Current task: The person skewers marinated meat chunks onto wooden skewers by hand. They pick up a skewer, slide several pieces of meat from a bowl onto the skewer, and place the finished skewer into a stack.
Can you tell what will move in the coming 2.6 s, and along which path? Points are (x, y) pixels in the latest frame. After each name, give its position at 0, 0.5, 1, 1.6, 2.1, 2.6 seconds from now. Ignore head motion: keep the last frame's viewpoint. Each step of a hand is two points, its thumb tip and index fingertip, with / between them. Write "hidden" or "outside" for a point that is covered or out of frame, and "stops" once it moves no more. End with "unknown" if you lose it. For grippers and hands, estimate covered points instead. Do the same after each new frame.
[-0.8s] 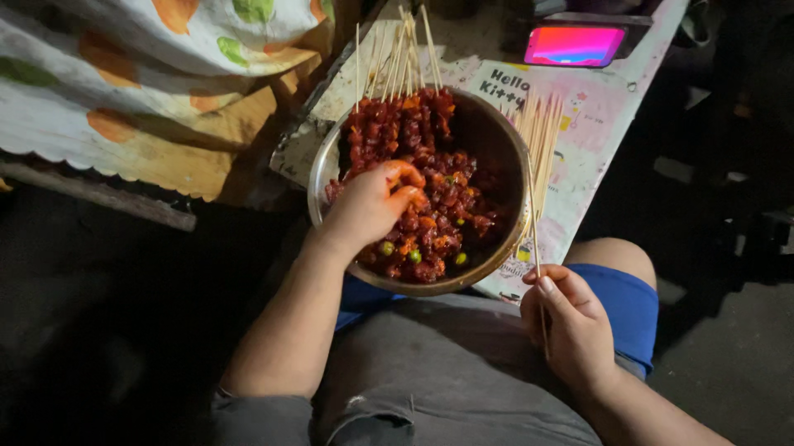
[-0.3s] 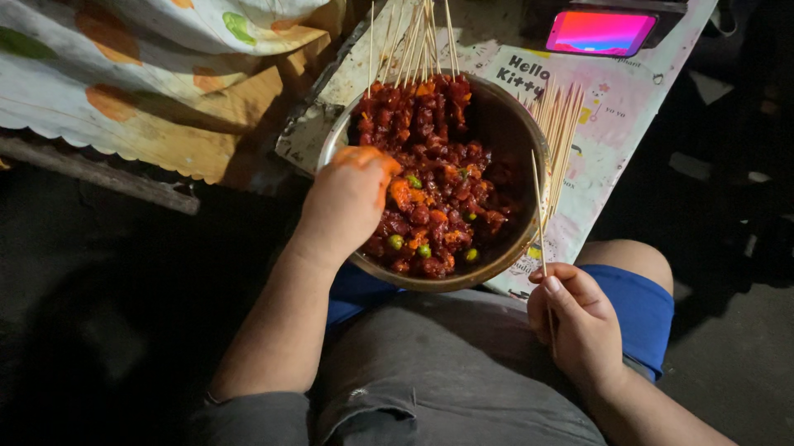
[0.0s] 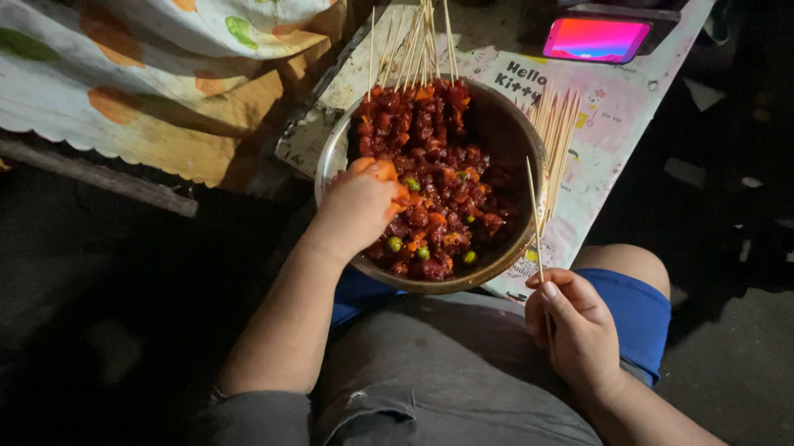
wooden skewer: (540, 256) (515, 262) (493, 268) stops
marinated meat chunk: (397, 198) (405, 180) (438, 183) (451, 188) (453, 203) (457, 204)
left hand: (397, 204)/(399, 194) (387, 147)/(411, 151) (419, 172)/(427, 158) (436, 181)/(442, 170) (438, 185)/(452, 181) (442, 189)/(460, 186)
right hand: (552, 284)/(535, 282) (531, 297)/(519, 288) (510, 302)/(503, 299) (512, 298)/(502, 296) (509, 302)/(501, 298) (512, 305)/(502, 304)

